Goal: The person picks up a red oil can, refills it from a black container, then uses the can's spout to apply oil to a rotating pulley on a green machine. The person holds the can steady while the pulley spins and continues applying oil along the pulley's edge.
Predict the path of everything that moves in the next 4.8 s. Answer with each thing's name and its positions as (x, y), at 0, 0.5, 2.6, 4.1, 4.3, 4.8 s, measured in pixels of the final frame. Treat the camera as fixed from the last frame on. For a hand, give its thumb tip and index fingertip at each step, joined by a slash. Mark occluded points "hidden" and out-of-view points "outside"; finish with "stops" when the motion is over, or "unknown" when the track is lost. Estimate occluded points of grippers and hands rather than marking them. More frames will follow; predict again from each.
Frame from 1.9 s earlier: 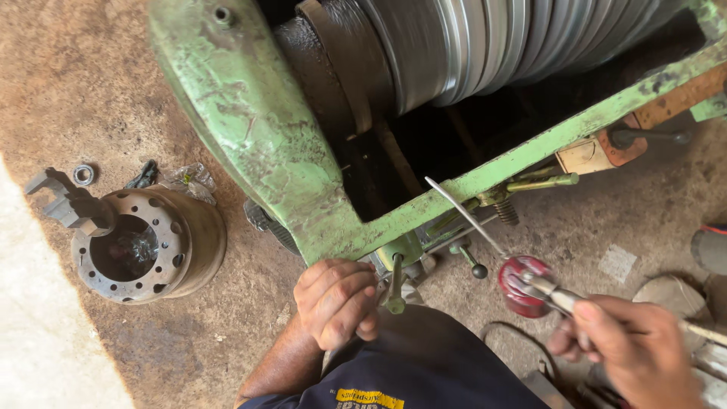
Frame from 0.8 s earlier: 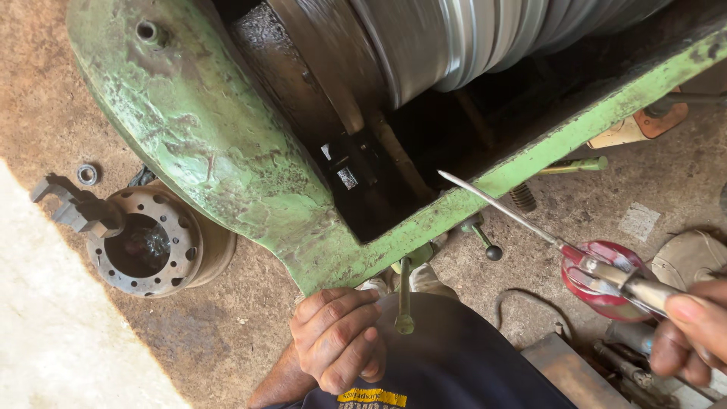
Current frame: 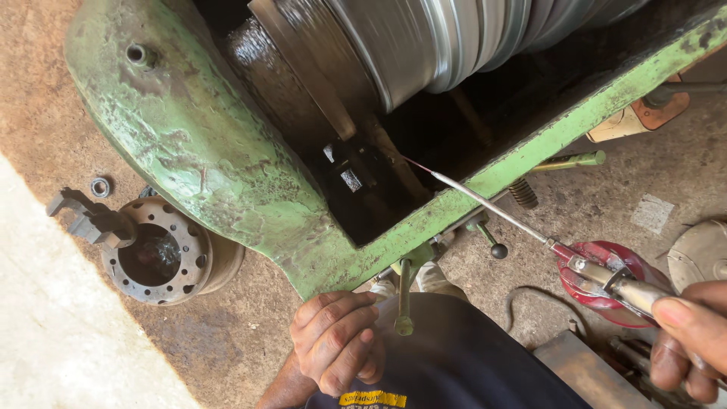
red oil can with long spout: (608, 282) (589, 290) (603, 255) (577, 239) (585, 232) (585, 126)
left hand: (362, 357)/(361, 329) (363, 357)/(361, 328) (370, 324)/(371, 323) (377, 336)/(372, 317) (375, 335)/(371, 321) (370, 328)/(372, 332)
right hand: (664, 305)/(682, 340) (646, 313)/(665, 354) (659, 279)/(675, 310) (641, 269)/(652, 288) (664, 266)/(672, 279) (686, 183)/(676, 186)

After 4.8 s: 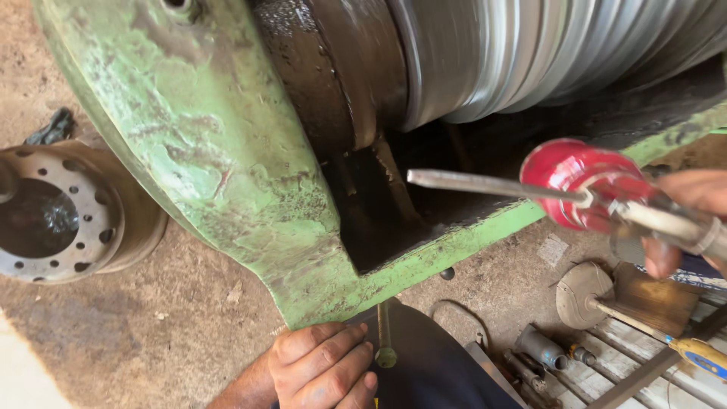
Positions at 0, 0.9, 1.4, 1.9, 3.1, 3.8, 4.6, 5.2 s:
red oil can with long spout: (582, 187) (487, 169) (482, 157) (466, 157) (465, 164) stops
left hand: (364, 363)/(364, 366) (372, 365)/(365, 348) (373, 368)/(367, 347) (360, 348)/(364, 348) (339, 371)/(346, 365) (324, 358)/(332, 351) (356, 350)/(361, 352) (355, 351)/(357, 362)
right hand: (665, 260)/(645, 256) (560, 181)/(558, 194) (513, 163)/(536, 180) (492, 171)/(522, 186) (495, 179)/(524, 196) stops

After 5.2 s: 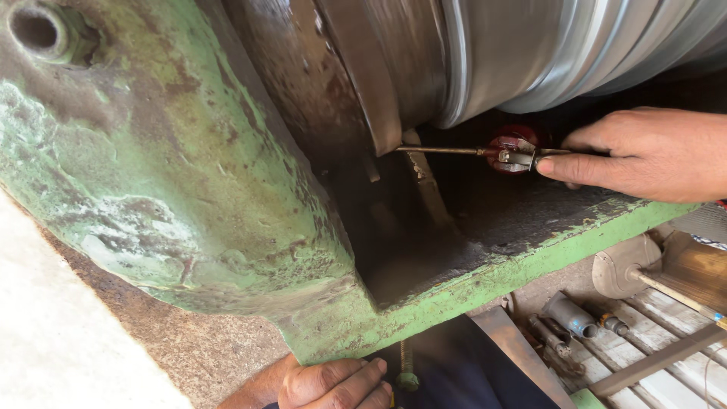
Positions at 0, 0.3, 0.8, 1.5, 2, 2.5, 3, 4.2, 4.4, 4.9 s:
left hand: (373, 367)/(375, 380) (366, 365)/(372, 381) (371, 365)/(374, 384) (377, 370)/(382, 377) (378, 370)/(379, 372) (379, 388)/(377, 380) (379, 386)/(378, 383) (373, 382)/(377, 384) (374, 383)/(376, 384) (369, 378)/(373, 386)

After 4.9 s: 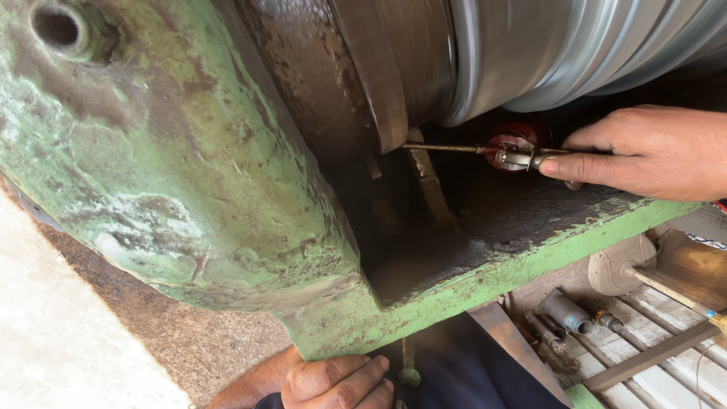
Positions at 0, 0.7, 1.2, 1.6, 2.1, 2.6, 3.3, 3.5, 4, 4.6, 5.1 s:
red oil can with long spout: (512, 149) (513, 148) (516, 149) (549, 138) (545, 137) (537, 140) (531, 141) stops
right hand: (551, 171)/(583, 190) (552, 172)/(577, 189) (550, 167)/(581, 183) (587, 156)/(620, 168) (591, 156)/(610, 170) (582, 161)/(603, 177) (570, 161)/(595, 177) (566, 158)/(600, 178) (567, 158)/(601, 178) (567, 158)/(593, 176) (565, 158)/(590, 178)

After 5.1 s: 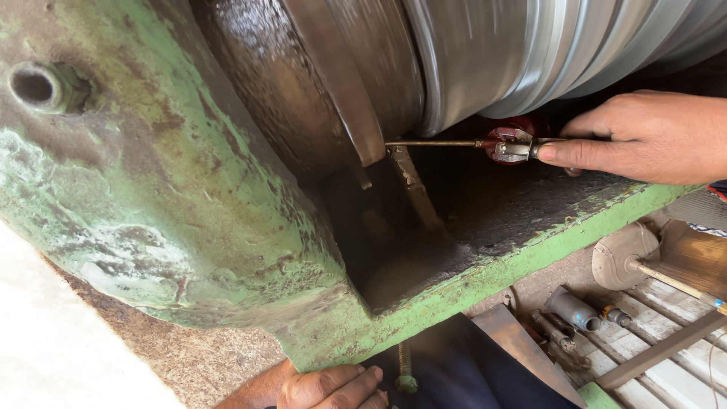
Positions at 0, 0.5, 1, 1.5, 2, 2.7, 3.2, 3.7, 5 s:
red oil can with long spout: (510, 142) (509, 142) (509, 141) (505, 139) (504, 143) (484, 151) (465, 158) (464, 158) (473, 154)
right hand: (547, 158)/(575, 175) (553, 159)/(579, 176) (552, 157)/(579, 175) (549, 158)/(577, 177) (545, 164)/(573, 180) (520, 179)/(554, 188) (494, 188)/(541, 200) (490, 190)/(538, 200) (500, 186)/(548, 202)

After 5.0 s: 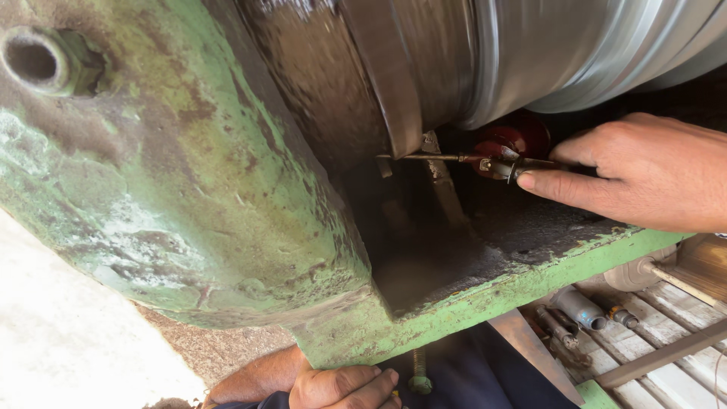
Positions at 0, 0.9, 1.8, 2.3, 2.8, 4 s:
red oil can with long spout: (507, 149) (542, 144) (707, 200) (603, 329) (602, 352) (590, 362)
left hand: (392, 377)/(381, 375) (390, 380)/(379, 379) outside outside outside outside
right hand: (534, 186)/(584, 205) (574, 182)/(605, 197) outside (676, 356)/(676, 392) (643, 351)/(640, 385) outside

